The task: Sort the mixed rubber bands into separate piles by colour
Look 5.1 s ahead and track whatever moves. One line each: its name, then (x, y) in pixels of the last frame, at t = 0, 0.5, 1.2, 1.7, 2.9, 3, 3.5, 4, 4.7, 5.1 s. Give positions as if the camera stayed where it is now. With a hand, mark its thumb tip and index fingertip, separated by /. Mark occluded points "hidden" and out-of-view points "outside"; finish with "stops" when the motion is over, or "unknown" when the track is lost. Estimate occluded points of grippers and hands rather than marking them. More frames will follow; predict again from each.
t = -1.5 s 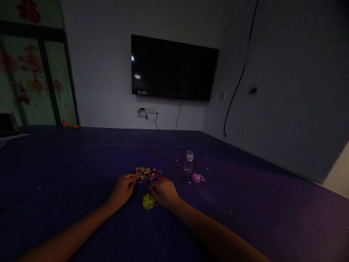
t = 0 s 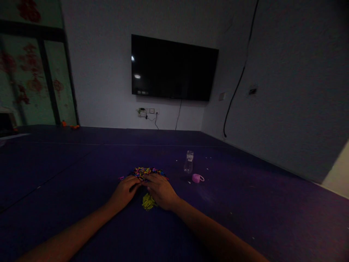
left hand: (140, 184)/(143, 186) (139, 183)/(143, 185) (145, 199)/(150, 200) (145, 197)/(149, 200) (134, 185)/(138, 184) (134, 185)/(139, 184) (130, 184)/(137, 180) (128, 185)/(138, 182) (128, 186)/(137, 183) (129, 183)/(139, 179)
right hand: (148, 190)/(140, 185) (148, 187)/(142, 183) (154, 182)/(150, 179) (154, 184)/(149, 181) (153, 184)/(148, 184) stops

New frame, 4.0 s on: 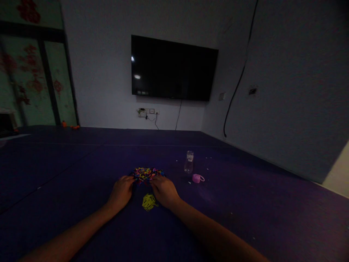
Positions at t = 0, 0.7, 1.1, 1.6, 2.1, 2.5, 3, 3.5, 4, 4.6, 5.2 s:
left hand: (129, 185)/(138, 182) (128, 186)/(138, 184) (130, 183)/(139, 180) (144, 196)/(151, 197) (142, 189)/(151, 186) (142, 186)/(145, 179) (141, 187)/(144, 180) (139, 183)/(143, 177) (138, 180)/(142, 177) (140, 184)/(145, 183) (140, 187)/(144, 187)
right hand: (154, 186)/(149, 186) (153, 186)/(148, 187) (153, 186)/(149, 187) (153, 186)/(149, 186) (153, 186)/(149, 186) (153, 186)/(149, 186) (153, 186)/(148, 187) (153, 186)/(148, 187) (153, 186)/(149, 187) (148, 189)/(141, 185) (151, 191)/(142, 188)

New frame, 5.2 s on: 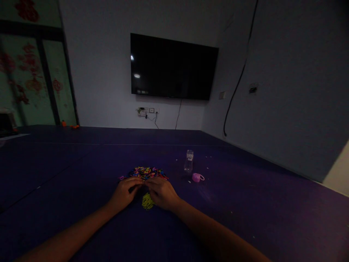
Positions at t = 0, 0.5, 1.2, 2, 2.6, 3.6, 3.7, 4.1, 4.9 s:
left hand: (140, 185)/(144, 186) (134, 181)/(139, 179) (139, 183)/(142, 177) (141, 186)/(149, 182) (140, 183)/(146, 176) (142, 186)/(145, 179) (141, 185)/(143, 180) stops
right hand: (151, 190)/(142, 187) (150, 202)/(151, 203) (151, 195)/(149, 195) (152, 187)/(146, 185) (150, 196)/(147, 196) (151, 194)/(149, 195) stops

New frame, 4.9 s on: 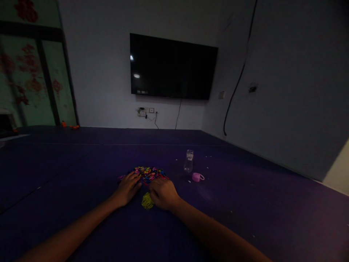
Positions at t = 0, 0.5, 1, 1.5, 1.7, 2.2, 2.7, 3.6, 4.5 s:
left hand: (141, 183)/(142, 179) (141, 183)/(143, 180) (143, 185)/(148, 178) (143, 191)/(153, 187) (142, 191)/(152, 186) (136, 178)/(136, 187) (127, 168)/(132, 173) (137, 175)/(140, 176) (139, 175)/(146, 172)
right hand: (152, 193)/(151, 194) (152, 192)/(151, 193) (153, 185)/(149, 182) (152, 182)/(151, 184) (152, 182)/(151, 186) (147, 200)/(151, 203) (152, 187)/(154, 191) (157, 179)/(151, 177) (152, 179)/(148, 174)

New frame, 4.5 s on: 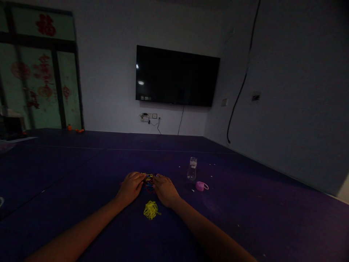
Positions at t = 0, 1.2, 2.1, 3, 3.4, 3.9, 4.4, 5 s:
left hand: (142, 181)/(148, 179) (139, 181)/(142, 181) (141, 182)/(143, 185) (142, 183)/(143, 183) (143, 182)/(143, 183) (143, 182)/(142, 185) (141, 182)/(148, 178) (143, 183)/(148, 182)
right hand: (155, 186)/(151, 180) (154, 188)/(150, 187) (155, 189)/(152, 186) (154, 190)/(149, 186) (154, 189)/(150, 187) (152, 189)/(147, 185) (150, 191)/(144, 184) (150, 190)/(144, 184)

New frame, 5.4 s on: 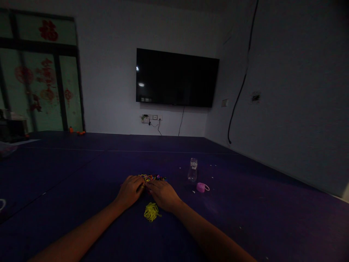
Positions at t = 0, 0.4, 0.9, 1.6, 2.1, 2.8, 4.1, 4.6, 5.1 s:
left hand: (143, 185)/(146, 184) (142, 185)/(148, 184) (143, 184)/(143, 187) (142, 183)/(142, 186) (141, 182)/(141, 185) (144, 187)/(150, 184) (143, 188)/(150, 183) (143, 188)/(150, 184) (146, 189)/(155, 183)
right hand: (151, 192)/(144, 186) (151, 193)/(144, 187) (150, 193)/(143, 189) (150, 194)/(144, 189) (156, 187)/(153, 186) (155, 189)/(151, 186) (154, 190)/(150, 188) (154, 190)/(150, 187) (157, 187)/(151, 181)

